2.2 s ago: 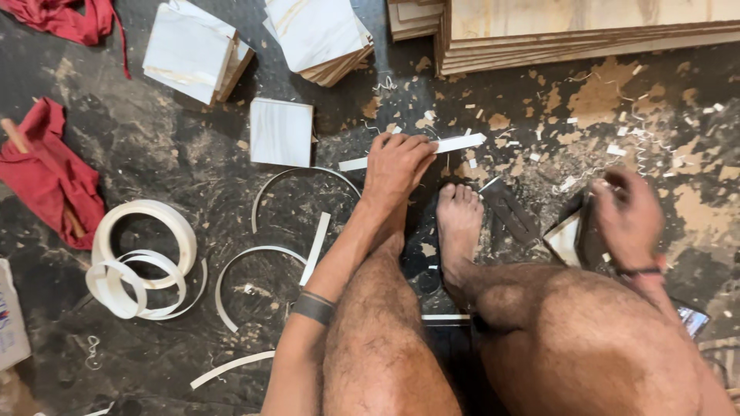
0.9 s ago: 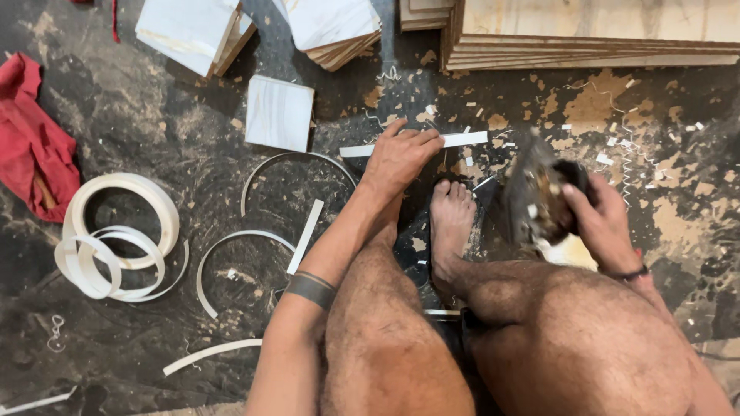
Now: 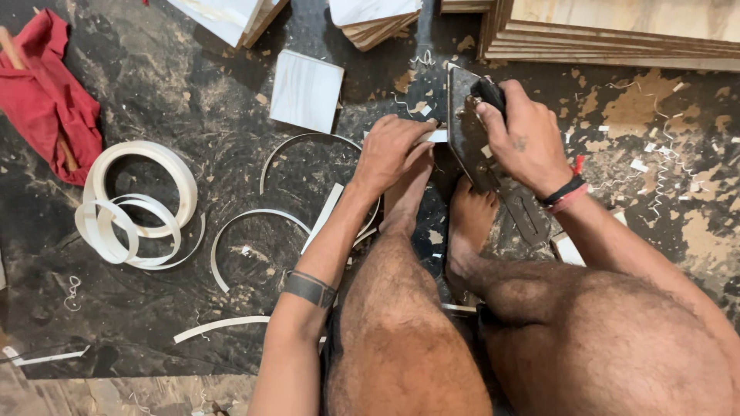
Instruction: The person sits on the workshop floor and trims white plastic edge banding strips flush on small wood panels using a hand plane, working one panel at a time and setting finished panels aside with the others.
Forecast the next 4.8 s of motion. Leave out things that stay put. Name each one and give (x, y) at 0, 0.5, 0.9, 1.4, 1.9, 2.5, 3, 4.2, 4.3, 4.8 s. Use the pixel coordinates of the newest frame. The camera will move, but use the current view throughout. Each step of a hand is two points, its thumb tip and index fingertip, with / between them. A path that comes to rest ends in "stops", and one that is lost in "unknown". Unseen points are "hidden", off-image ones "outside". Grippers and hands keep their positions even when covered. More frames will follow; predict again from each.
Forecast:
metal clothes iron with black handle: (474, 121) (461, 122) (465, 122) (466, 120) (486, 118) (586, 201) (600, 244) (632, 250) stops
small square marble-patterned wood panel: (437, 136) (431, 137) (435, 136) (433, 133) (446, 137) (465, 133) (467, 134) (479, 138) (476, 141) (446, 137)
left hand: (430, 145)/(432, 124) (432, 143)/(430, 123) (432, 143)/(433, 126) (436, 145)/(435, 127) (439, 146)/(438, 127) (446, 151)/(447, 121) (445, 147)/(447, 131) (470, 140)/(490, 101) (467, 136)/(486, 106) (440, 156)/(440, 133)
right hand: (482, 105)/(500, 103) (474, 103)/(491, 96) (475, 103)/(492, 97) (473, 104)/(490, 98) (498, 102)/(510, 92) (601, 204)/(611, 178) (600, 211)/(620, 197) (532, 81)/(501, 99) (502, 98)/(492, 100) (461, 102)/(483, 82)

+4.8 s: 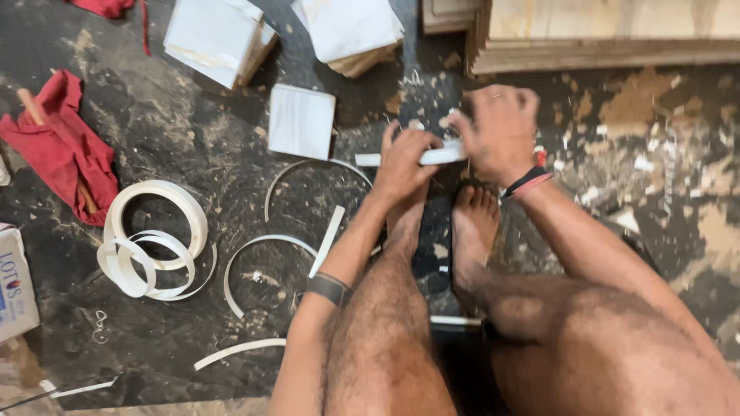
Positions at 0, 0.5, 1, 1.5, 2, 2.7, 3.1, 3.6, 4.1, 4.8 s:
metal clothes iron with black handle: (630, 243) (630, 243) (630, 243) (630, 243) (630, 243) (630, 243) (630, 243) (604, 242) (531, 168) (501, 153)
small square marble-patterned wood panel: (442, 153) (445, 159) (455, 154) (454, 153) (467, 140) (470, 156) (468, 151) (468, 148) (468, 147) (462, 149)
left hand: (438, 170)/(436, 148) (437, 167)/(436, 153) (442, 164)/(435, 152) (444, 163)/(436, 153) (453, 158)/(444, 145) (459, 170)/(463, 148) (453, 164)/(456, 148) (452, 158)/(458, 144) stops
right hand: (452, 119)/(472, 97) (450, 118)/(468, 104) (548, 108)/(518, 108) (468, 190)/(506, 143) (499, 174)/(531, 129) (492, 161)/(485, 147) (559, 199)/(575, 174) (626, 229)/(634, 216) (574, 125)/(555, 132) (509, 122)/(518, 109)

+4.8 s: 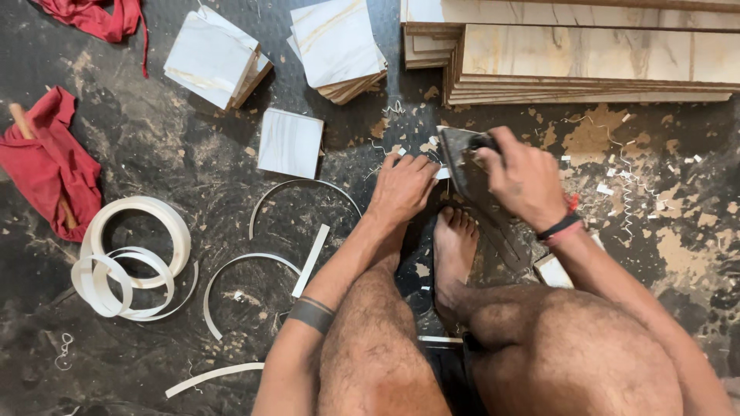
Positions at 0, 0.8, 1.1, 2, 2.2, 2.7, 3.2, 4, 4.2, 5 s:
metal clothes iron with black handle: (474, 171) (427, 176) (425, 175) (451, 184) (448, 168) (503, 162) (564, 240) hidden hidden hidden
small square marble-patterned wood panel: (442, 173) (413, 178) (413, 177) (418, 177) (420, 178) (438, 172) (442, 174) (439, 176) (429, 180) (429, 178)
left hand: (433, 180)/(436, 169) (408, 176)/(404, 177) (411, 175)/(407, 176) (408, 185)/(412, 165) (412, 186)/(415, 169) stops
right hand: (483, 148)/(490, 137) (438, 151)/(456, 145) (439, 153)/(458, 143) (429, 161)/(442, 151) (458, 153)/(477, 146) (538, 117)/(526, 135) (574, 233)/(571, 243) (468, 119)/(442, 137) (427, 146)/(441, 131) (421, 138)/(436, 140)

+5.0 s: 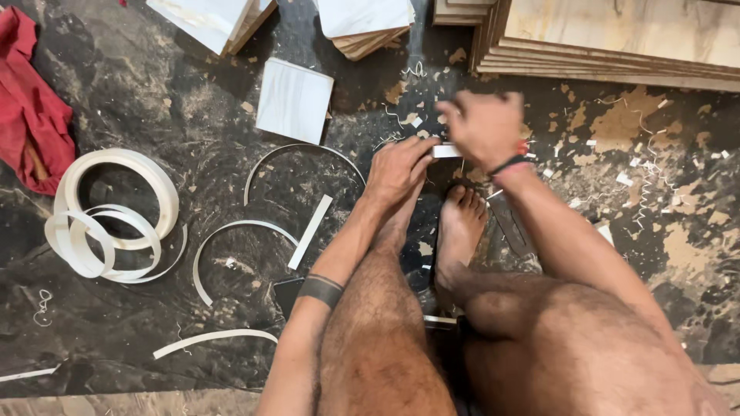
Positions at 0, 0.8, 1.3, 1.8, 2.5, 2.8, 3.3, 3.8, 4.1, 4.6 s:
metal clothes iron with black handle: hidden (623, 272) (596, 263) (561, 214) (504, 167) (498, 166) (496, 166) (498, 163) (535, 182) (596, 270)
small square marble-patterned wood panel: (444, 151) (475, 141) (479, 150) (479, 153) (450, 146) (448, 144) (446, 143) (445, 145) (464, 151) (474, 155)
left hand: (431, 158)/(433, 144) (448, 150)/(449, 136) (485, 164)/(480, 147) (476, 162)/(481, 145) (442, 153)/(452, 110) (431, 153)/(446, 109) (434, 148)/(447, 117) (437, 149)/(445, 116) (442, 157)/(459, 126) (463, 159)/(465, 147)
right hand: (440, 105)/(455, 109) (567, 102)/(527, 101) (602, 264)/(611, 265) (581, 196)/(571, 202) (522, 131)/(534, 144) (513, 126)/(527, 138) (507, 128)/(523, 137) (507, 128)/(522, 138) (558, 165)/(551, 169) (601, 264)/(606, 277)

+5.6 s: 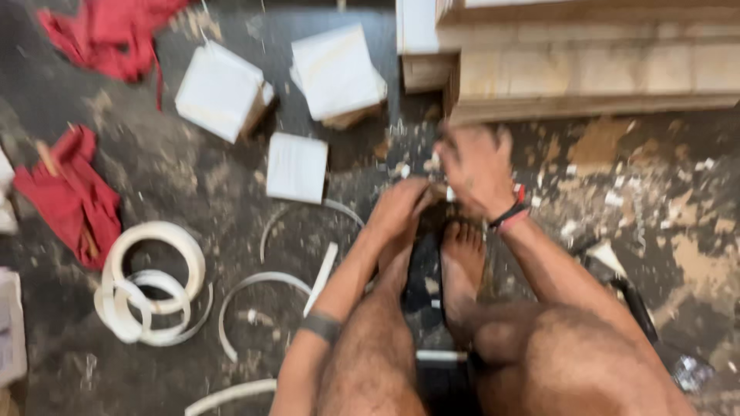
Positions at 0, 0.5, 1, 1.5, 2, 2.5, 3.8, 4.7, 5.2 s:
small square marble-patterned wood panel: (442, 192) (452, 203) (427, 222) (307, 183) (300, 166) stops
small square marble-patterned wood panel: (336, 72) (336, 72) (336, 72) (336, 72) (336, 72) (336, 72) (407, 125) (452, 193) (446, 193)
curved white edge banding strip: (314, 202) (314, 202) (314, 202) (314, 202) (314, 202) (314, 202) (380, 256) (379, 207) (365, 210)
left hand: (429, 200)/(429, 188) (423, 215)/(431, 199) (407, 218)/(403, 198) (301, 199)/(274, 193) (297, 176)/(252, 175) (350, 246)/(357, 230) (392, 263)/(389, 251) (437, 206)/(441, 188) (424, 206)/(424, 189)
right hand: (434, 157)/(444, 134) (477, 184)/(475, 186) (464, 233)/(464, 201) (475, 265)/(470, 266) (486, 273)/(482, 269) (477, 270)/(475, 263) (447, 161)/(440, 139) (463, 204)/(465, 187) (468, 202)/(469, 185)

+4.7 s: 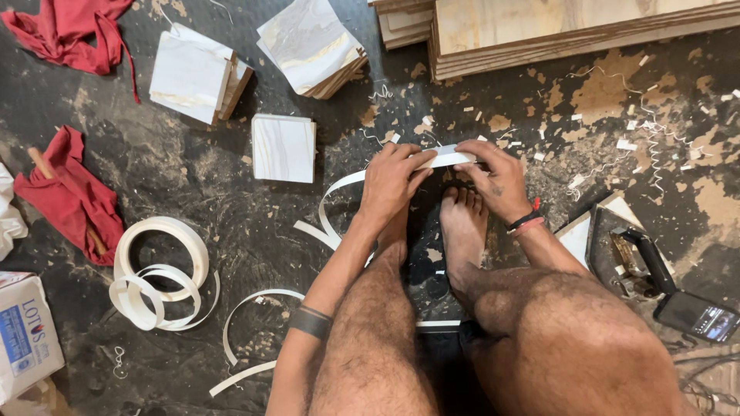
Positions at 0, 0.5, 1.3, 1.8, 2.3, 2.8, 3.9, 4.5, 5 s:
metal clothes iron with black handle: (627, 257) (627, 257) (623, 243) (514, 173) (432, 152) (397, 162) (404, 158) (427, 151) (513, 147)
small square marble-patterned wood panel: (442, 155) (436, 155) (438, 153) (437, 154) (419, 160) (396, 165) (409, 162) (418, 161) (437, 154)
curved white edge banding strip: (361, 177) (346, 181) (341, 187) (341, 189) (331, 190) (307, 201) (331, 178) (329, 189) (340, 185)
left hand: (430, 171)/(434, 151) (417, 172)/(416, 154) (422, 165)/(420, 152) (423, 165)/(421, 153) (426, 165)/(424, 149) (399, 172)/(395, 155) (410, 169)/(411, 152) (416, 172)/(415, 159) (417, 171)/(413, 164)
right hand: (459, 166)/(460, 148) (465, 163)/(464, 146) (489, 211)/(492, 204) (553, 156)/(555, 154) (467, 128)/(476, 120) (434, 134)/(451, 125) (440, 139)/(455, 125) (458, 135)/(473, 118) (537, 128)/(558, 121)

